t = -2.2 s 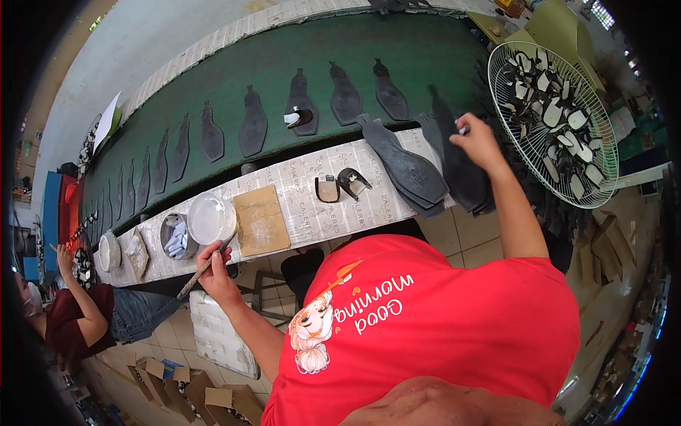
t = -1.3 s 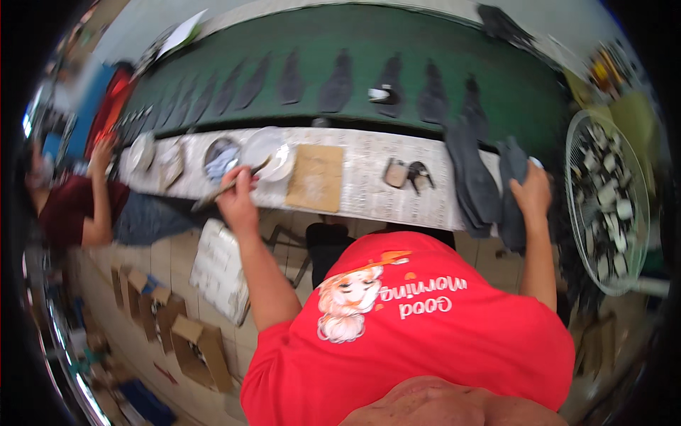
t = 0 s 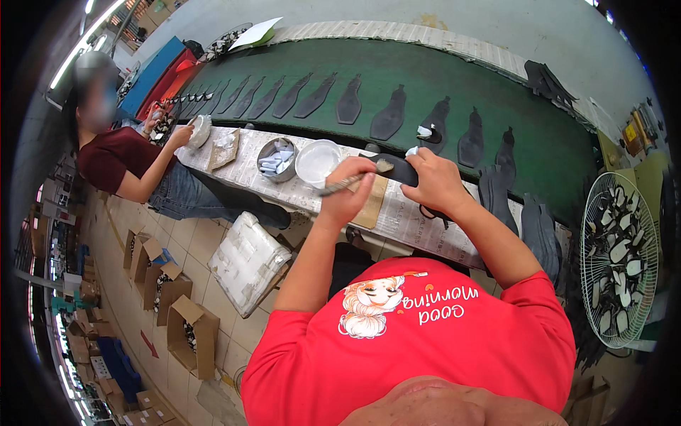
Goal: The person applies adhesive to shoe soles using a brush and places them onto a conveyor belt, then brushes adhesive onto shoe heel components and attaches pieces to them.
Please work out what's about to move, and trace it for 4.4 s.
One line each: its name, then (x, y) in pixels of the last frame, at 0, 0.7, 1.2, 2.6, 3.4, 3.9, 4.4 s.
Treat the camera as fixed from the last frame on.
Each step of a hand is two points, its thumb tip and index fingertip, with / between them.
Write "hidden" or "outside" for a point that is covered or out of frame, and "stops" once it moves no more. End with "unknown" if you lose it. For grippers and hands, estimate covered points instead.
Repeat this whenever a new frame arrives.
glue brush: (351, 180) (349, 188) (338, 189) (337, 181) (348, 185) (367, 188) (316, 208)
black shoe sole: (398, 170) (404, 170) (396, 176) (401, 202) (412, 194) (415, 184) (521, 133)
small white piece: (412, 152) (418, 151) (409, 157) hidden (419, 170) (425, 162) hidden
left hand: (369, 174)/(371, 170) (372, 184)/(373, 182) (354, 182)/(355, 180) (354, 190)/(362, 190) (368, 189)/(374, 187) (388, 186)/(388, 184) (337, 204)/(340, 204)
right hand: (407, 185)/(412, 161) (412, 186)/(416, 162) (408, 192)/(410, 167) (414, 213)/(408, 190) (424, 209)/(421, 184) (424, 199)/(425, 174) (511, 129)/(525, 127)

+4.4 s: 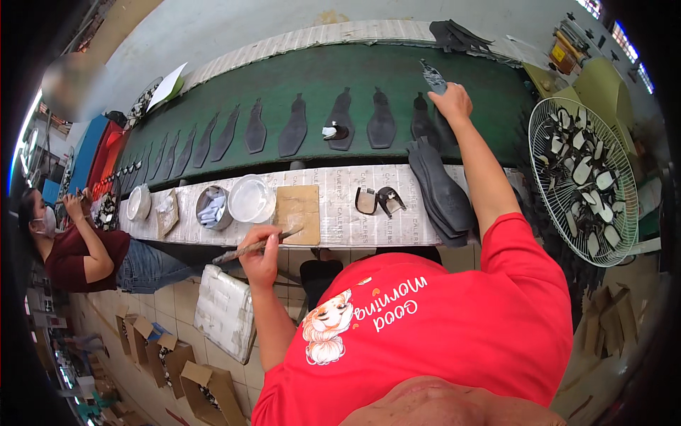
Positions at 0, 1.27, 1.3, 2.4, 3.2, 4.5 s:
glue brush: (255, 246) (228, 195) (228, 196) (270, 216) (255, 234) (318, 163)
black shoe sole: (439, 96) (438, 133) stops
black shoe sole: hidden (394, 157) (387, 161) (341, 189) (347, 217) (375, 192)
small white piece: hidden (400, 140) (392, 144) (339, 166) (342, 191) (372, 170)
left hand: (273, 235)/(276, 234) (243, 189)/(246, 195) (241, 189)/(245, 195) (294, 206)/(293, 203) (272, 237)/(277, 233) (331, 162)/(337, 160)
right hand: (429, 95)/(443, 88) (399, 176)/(401, 147) (393, 180)/(393, 150) (355, 202)/(343, 175) (369, 222)/(349, 199) (397, 201)/(377, 176)

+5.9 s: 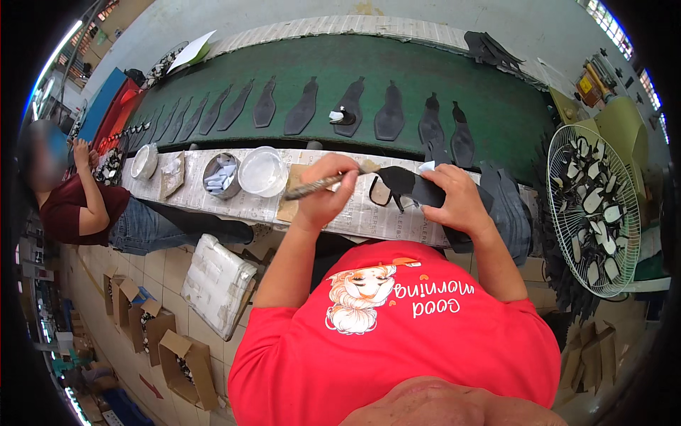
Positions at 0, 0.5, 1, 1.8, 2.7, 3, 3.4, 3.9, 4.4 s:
glue brush: (328, 181) (300, 185) (331, 186) (329, 182) (299, 189) (302, 190) (338, 182) (299, 188) (283, 201)
black shoe sole: (418, 187) (404, 186) (402, 174) (403, 169) (437, 162) (441, 155) (391, 151) (459, 98) hidden
small white piece: (427, 167) (414, 165) (409, 156) (410, 151) (418, 159) (415, 151) (404, 136) (467, 90) (481, 111)
left hand: (354, 173)/(354, 171) (324, 176)/(326, 173) (349, 172)/(348, 170) (349, 165)/(347, 164) (319, 179)/(318, 183) (321, 181)/(321, 183) (361, 167)/(361, 163) (322, 180)/(323, 180) (301, 190)/(303, 190)
right hand: (429, 208)/(428, 176) (420, 204)/(417, 174) (412, 193)/(411, 166) (415, 187)/(413, 159) (443, 157)/(414, 153) (451, 141)/(415, 145) (400, 176)/(402, 145) (451, 105)/(464, 94) (461, 130)/(474, 121)

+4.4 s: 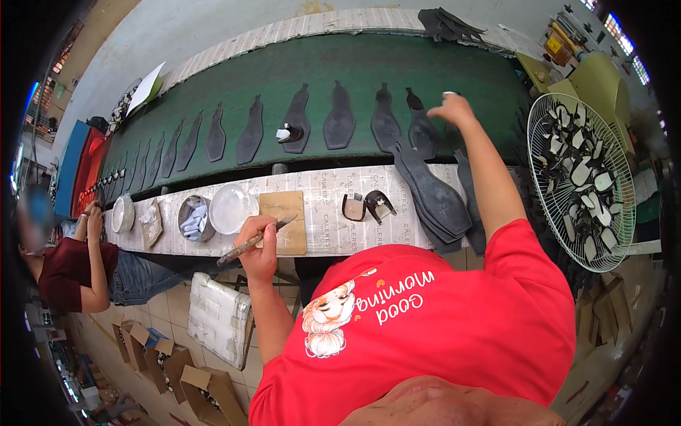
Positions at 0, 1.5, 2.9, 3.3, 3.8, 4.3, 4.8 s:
glue brush: (255, 241) (209, 233) (258, 226) (280, 227) (284, 224) (283, 222) (278, 223)
black shoe heel: (379, 203) (379, 203) (349, 184) (350, 191) stops
small white piece: (448, 95) (400, 173) (378, 182) (377, 192) stops
left hand: (271, 225)/(273, 226) (217, 218)/(224, 218) (277, 224)/(272, 213) (304, 221)/(306, 213) (310, 219)/(312, 211) (308, 216)/(309, 209) (302, 215)/(302, 208)
right hand: (429, 119)/(442, 106) (394, 182)/(394, 182) (358, 197)/(351, 167) (355, 209)/(349, 179) (354, 210)/(349, 182) (352, 212)/(349, 185) (352, 213)/(349, 189)

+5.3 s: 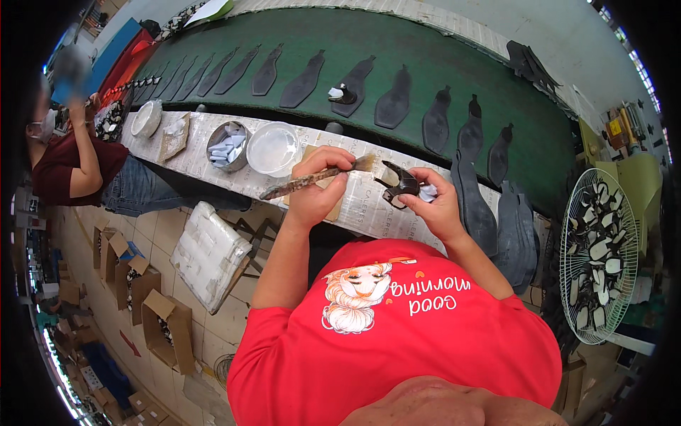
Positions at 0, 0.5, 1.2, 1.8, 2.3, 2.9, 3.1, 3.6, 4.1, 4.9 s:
glue brush: (316, 177) (254, 138) (330, 191) (337, 188) (335, 189) (313, 189) (298, 188) (338, 180) (347, 189) (360, 213)
black shoe heel: (400, 182) (398, 175) (390, 183) (389, 183) (388, 185) (393, 185) (400, 194) (403, 199) (407, 183) (406, 176)
small white piece: (428, 193) hidden hidden hidden hidden hidden hidden (416, 210) (409, 203) (417, 199)
left hand: (342, 175)/(346, 168) (276, 140)/(272, 145) (359, 188)/(363, 178) (367, 189)/(370, 180) (362, 192)/(364, 182) (337, 191)/(344, 181) (332, 189)/(338, 179) (365, 187)/(375, 185) (379, 184)/(380, 176) (401, 216)/(397, 204)
right hand: (401, 199)/(405, 175) (413, 181)/(409, 175) (408, 182)/(410, 187) (405, 184)/(405, 186) (405, 185)/(402, 186) (408, 185)/(406, 187) (413, 185)/(402, 189) (410, 194)/(391, 198) (419, 183)/(399, 183) (416, 176)/(406, 178)

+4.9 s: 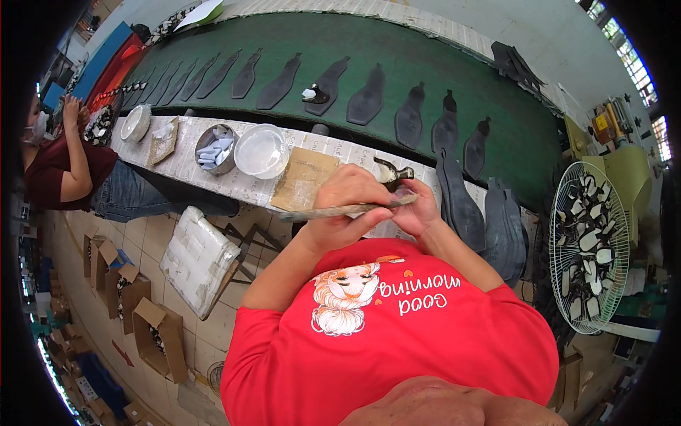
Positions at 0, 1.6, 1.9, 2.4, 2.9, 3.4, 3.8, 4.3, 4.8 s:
glue brush: (346, 210) (367, 175) (362, 173) (339, 132) (368, 137) (315, 123) (272, 143) (225, 155) (240, 141)
black shoe heel: (392, 175) (381, 140) (383, 138) (363, 168) (366, 168) (367, 167) (400, 122) stops
black shoe heel: hidden hidden hidden hidden (385, 197) (385, 197) (385, 197) (379, 192) (391, 165)
small white piece: (403, 197) (391, 189) (392, 188) (399, 204) (399, 207) (403, 206) (420, 132) hidden hidden
small white piece: hidden hidden hidden (346, 166) (349, 163) (353, 163) (389, 118) stops
left hand: (387, 211)/(383, 200) (382, 190)/(382, 184) (384, 190)/(381, 186) (338, 161)/(338, 157) (350, 165)/(347, 150) (337, 158)/(326, 134) (301, 159)/(298, 147) (234, 149)/(246, 146) (259, 141)/(259, 150)
right hand: (402, 175)/(392, 177) (391, 151)/(388, 152) (394, 150)/(391, 149) (384, 169)/(376, 170) (384, 173)/(373, 171) (386, 170)/(378, 170) (403, 113)/(403, 115) (382, 206)/(377, 189) (403, 166)/(401, 149)

